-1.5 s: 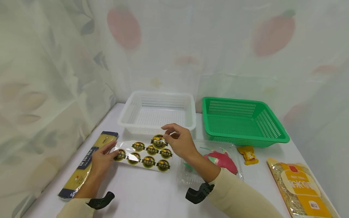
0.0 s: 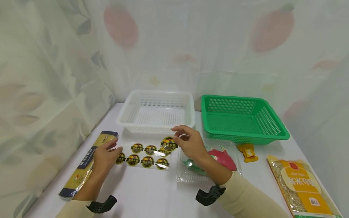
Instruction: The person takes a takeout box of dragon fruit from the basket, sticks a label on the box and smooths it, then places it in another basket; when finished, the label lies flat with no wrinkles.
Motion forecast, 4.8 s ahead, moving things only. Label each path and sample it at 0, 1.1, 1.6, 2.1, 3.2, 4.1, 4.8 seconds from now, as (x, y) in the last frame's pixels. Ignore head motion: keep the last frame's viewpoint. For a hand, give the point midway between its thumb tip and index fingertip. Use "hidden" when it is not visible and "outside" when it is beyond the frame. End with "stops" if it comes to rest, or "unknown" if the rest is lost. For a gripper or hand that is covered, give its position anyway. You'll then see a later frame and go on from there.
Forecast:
round black and gold fruit sticker: (169, 144) (177, 144) (179, 145) (182, 145) (194, 145) (203, 146) (204, 150)
left hand: (114, 143) (144, 138) (161, 139) (172, 142) (184, 143) (188, 146) (191, 148)
right hand: (168, 135) (176, 135) (178, 135) (181, 136) (193, 143) (202, 145) (203, 148)

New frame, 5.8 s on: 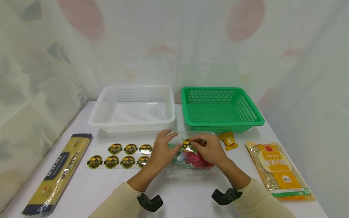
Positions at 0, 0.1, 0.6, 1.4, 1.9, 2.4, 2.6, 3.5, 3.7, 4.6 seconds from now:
left hand: (176, 139) (176, 139) (175, 139) (175, 139) (175, 139) (175, 140) (175, 140) (175, 140) (175, 140) (168, 139)
right hand: (187, 144) (186, 144) (185, 145) (182, 141) (184, 137) (187, 138) (184, 142) (191, 137) (194, 136) (206, 135)

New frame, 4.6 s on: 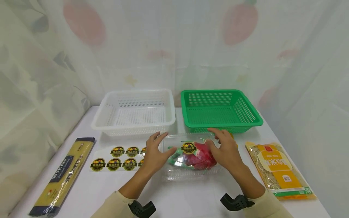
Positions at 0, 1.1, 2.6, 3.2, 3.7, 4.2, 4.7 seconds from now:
left hand: (168, 140) (167, 148) (168, 154) (167, 154) (162, 150) (152, 144) (137, 136)
right hand: (204, 136) (211, 146) (209, 150) (211, 150) stops

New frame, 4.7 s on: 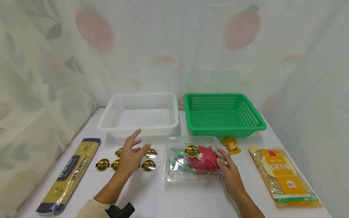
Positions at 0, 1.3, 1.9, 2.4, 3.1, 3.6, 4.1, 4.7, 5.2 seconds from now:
round black and gold fruit sticker: (192, 151) (192, 151) (192, 151) (192, 151) (193, 152) (198, 151) (201, 151) (202, 138) (198, 121)
clear takeout box of dragon fruit: (194, 159) (194, 159) (194, 159) (194, 159) (195, 159) (199, 160) (201, 159) (203, 147) (199, 130)
left hand: (141, 137) (110, 125) (102, 121) (104, 121) stops
right hand: (214, 154) (214, 154) (214, 154) (214, 154) (216, 155) (222, 157) (227, 156) (231, 140) (227, 125)

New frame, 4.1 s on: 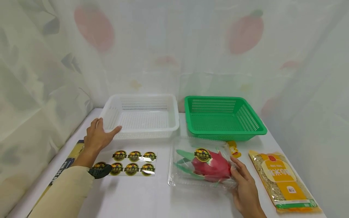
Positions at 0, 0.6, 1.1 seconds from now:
round black and gold fruit sticker: (202, 155) (204, 142) (201, 125)
clear takeout box of dragon fruit: (202, 163) (205, 152) (202, 134)
right hand: (229, 160) (234, 145) (231, 129)

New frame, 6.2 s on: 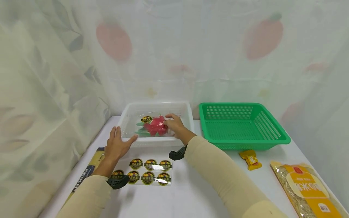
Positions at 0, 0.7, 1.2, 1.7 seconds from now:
right hand: (160, 119) (163, 120) (165, 117) (168, 117)

